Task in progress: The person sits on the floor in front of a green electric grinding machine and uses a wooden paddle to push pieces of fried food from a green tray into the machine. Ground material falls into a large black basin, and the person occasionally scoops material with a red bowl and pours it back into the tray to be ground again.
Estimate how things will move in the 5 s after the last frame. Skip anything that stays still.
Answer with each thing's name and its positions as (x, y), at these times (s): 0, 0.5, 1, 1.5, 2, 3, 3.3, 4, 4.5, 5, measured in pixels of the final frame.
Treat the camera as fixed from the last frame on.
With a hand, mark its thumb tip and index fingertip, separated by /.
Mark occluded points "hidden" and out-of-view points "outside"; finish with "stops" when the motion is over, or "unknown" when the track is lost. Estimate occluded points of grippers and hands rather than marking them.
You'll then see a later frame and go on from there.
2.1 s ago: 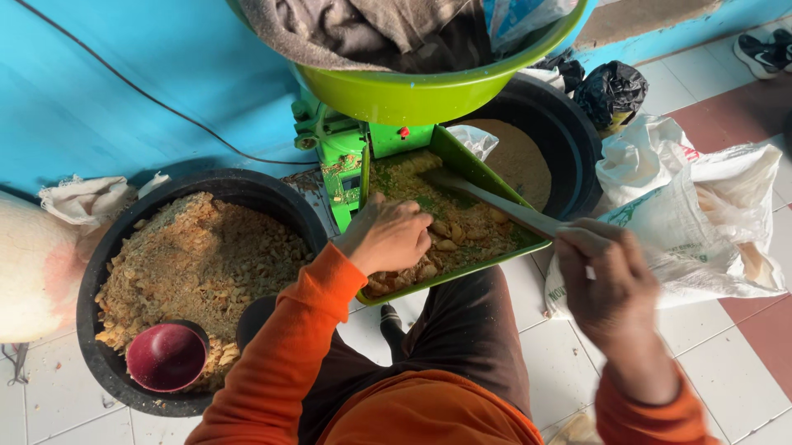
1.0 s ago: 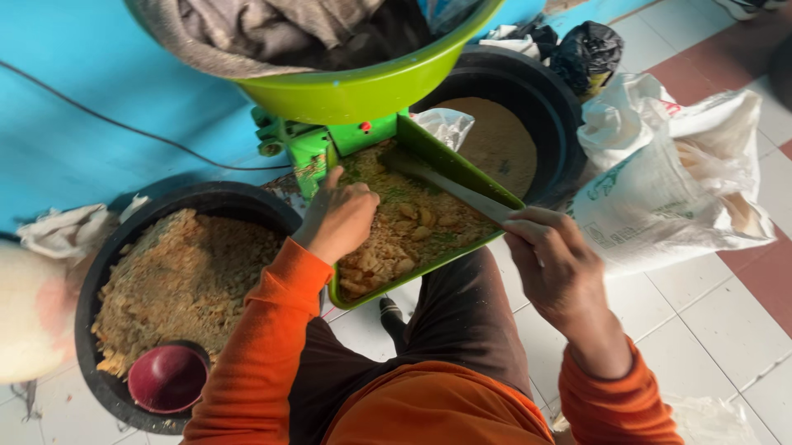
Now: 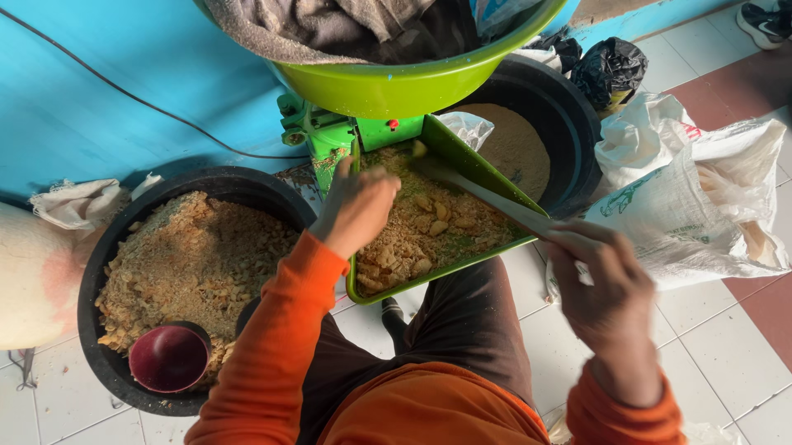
wooden paddle: (505, 206) (506, 200) (626, 249) (556, 226) (480, 188) (532, 224) (544, 233) (485, 198) (512, 208) (469, 186)
left hand: (381, 192)/(387, 198) (418, 211)/(423, 204) (425, 193)/(428, 197) (413, 212)/(416, 208) (404, 208)/(408, 198) (423, 171)/(421, 167) (406, 179)/(407, 181) (399, 195)/(390, 188) (395, 199)/(388, 200) (395, 200)/(377, 212)
right hand: (548, 245)/(557, 236) (549, 224)/(563, 219) (752, 298)/(755, 289) (609, 261)/(626, 254) (513, 227)/(524, 216) (586, 272)/(600, 264) (602, 284)/(621, 277) (511, 240)/(522, 232) (556, 241)/(574, 235) (500, 223)/(509, 216)

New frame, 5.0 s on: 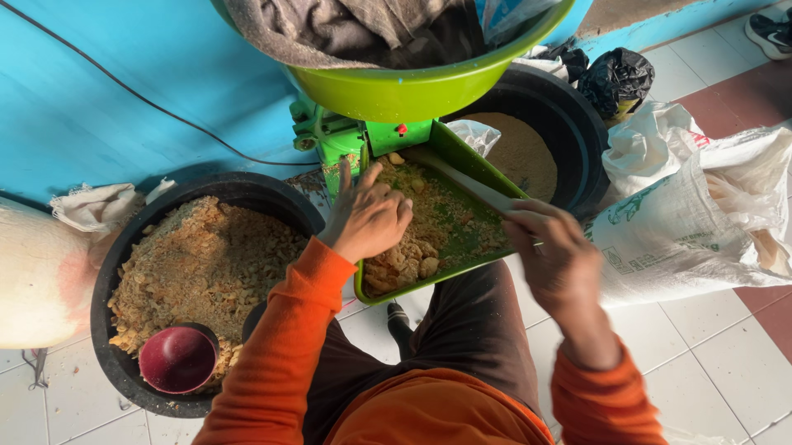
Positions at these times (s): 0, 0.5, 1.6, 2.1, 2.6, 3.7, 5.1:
wooden paddle: (476, 189) (467, 210) (530, 222) (473, 216) (456, 198) (443, 212) (464, 203)
left hand: (403, 204)/(385, 216) (405, 220)/(396, 224) (410, 223)/(402, 222) (406, 227)/(399, 228) (408, 230)/(401, 228) (411, 233)/(397, 235) (407, 240)/(393, 237)
right hand: (507, 225)/(515, 218) (503, 249)/(517, 242) (582, 259)/(603, 259) (507, 260)/(517, 253) (486, 234)/(491, 228) (481, 263)/(488, 254) (500, 237)/(506, 230)

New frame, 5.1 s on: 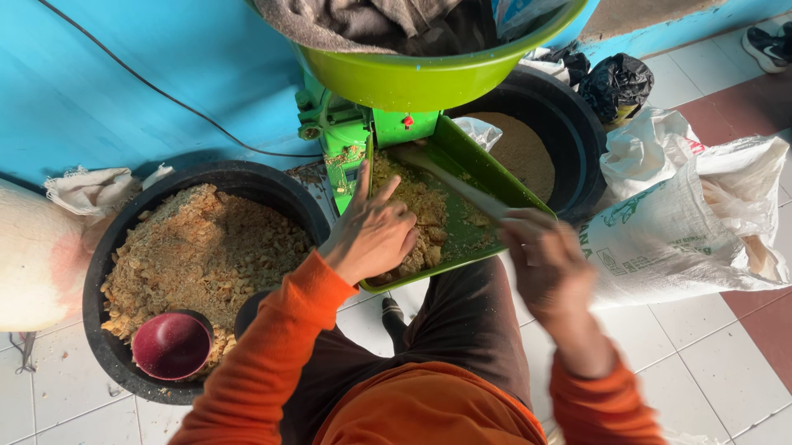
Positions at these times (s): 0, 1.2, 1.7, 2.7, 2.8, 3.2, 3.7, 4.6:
wooden paddle: (470, 194) (455, 188) (469, 185) (543, 219) (521, 222) (457, 186) (576, 217) (452, 184)
left hand: (410, 231)/(396, 228) (380, 228)/(379, 221) (393, 197)/(402, 196) (417, 183)/(414, 185) (408, 188)/(393, 196) (407, 260)/(393, 240) (413, 183)/(402, 193) (412, 234)/(400, 225)
right hand: (504, 229)/(511, 222) (485, 226)/(493, 217) (493, 229)/(501, 221) (615, 265)/(628, 266) (574, 255)/(587, 252) (481, 228)/(487, 219) (669, 269)/(684, 257) (474, 222)/(477, 212)

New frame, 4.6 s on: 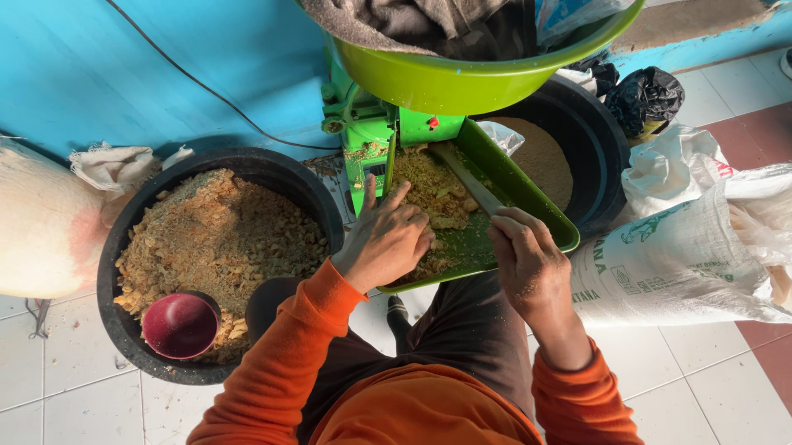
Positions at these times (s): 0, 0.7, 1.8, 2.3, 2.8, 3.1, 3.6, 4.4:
wooden paddle: (476, 190) (512, 208) (562, 231) (519, 202) (503, 199) (487, 189) (491, 214) (487, 212)
right hand: (495, 230)/(500, 221) (554, 250)/(563, 245) (629, 280)/(643, 275) (555, 236)/(567, 233) (534, 238)/(546, 234) (509, 232)/(519, 223) (523, 250)/(538, 245) (510, 248)/(526, 246)

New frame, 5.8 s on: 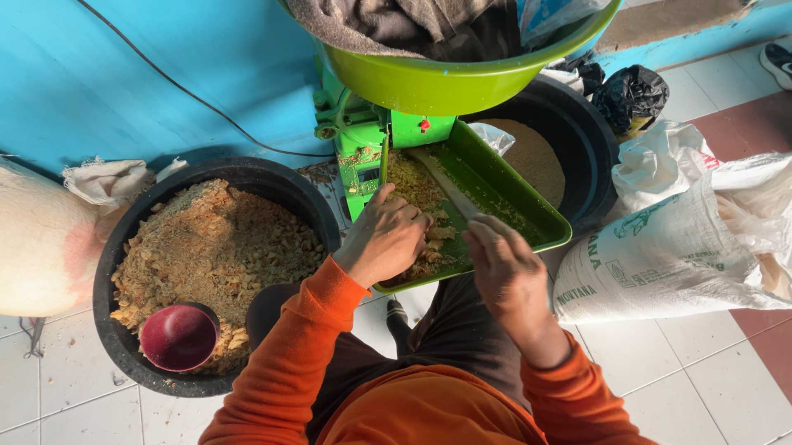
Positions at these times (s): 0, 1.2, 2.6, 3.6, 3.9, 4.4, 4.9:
wooden paddle: (455, 197) (480, 184) (529, 209) (510, 198) (506, 189) (573, 276) (471, 228)
left hand: (422, 237)/(419, 226) (415, 200)/(398, 210) (385, 236)/(381, 248) (413, 216)/(406, 217) (433, 256)/(450, 257) (405, 224)/(392, 217) (393, 251)/(382, 259)
right hand: (467, 238)/(474, 226) (500, 218)/(507, 211) (567, 239)/(582, 231) (534, 240)/(545, 230) (541, 225)/(551, 217) (658, 310)/(666, 298) (502, 278)/(514, 262)

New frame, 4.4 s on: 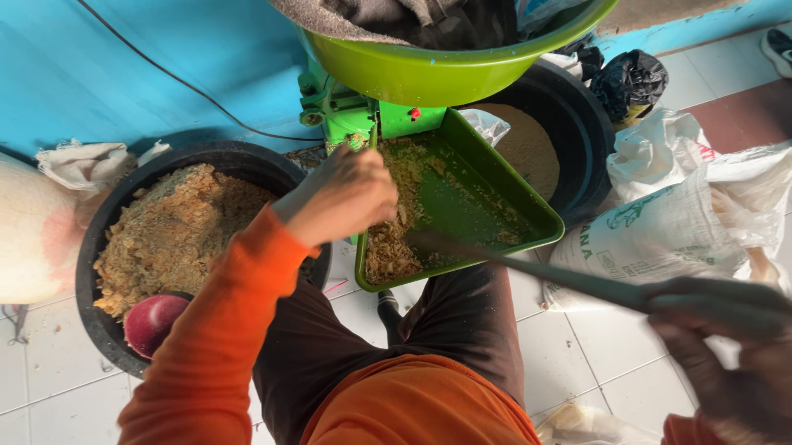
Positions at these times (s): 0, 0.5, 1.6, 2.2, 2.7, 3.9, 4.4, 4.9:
wooden paddle: (563, 278) (459, 229) (496, 193) (536, 212) (515, 276) (260, 178) (260, 166) (290, 203)
left hand: (392, 218)/(379, 211) (380, 246)/(369, 254) (389, 169)/(386, 175) (394, 204)/(387, 214) (386, 242)/(375, 243) (324, 199)/(328, 178) (328, 215)/(331, 206) (346, 218)/(346, 196)
right hand: (648, 316)/(658, 304) (490, 281)/(502, 266) (524, 229)/(533, 221) (589, 256)/(604, 255) (598, 325)/(601, 303) (395, 238)/(377, 216) (426, 244)/(402, 233) (488, 271)/(481, 257)

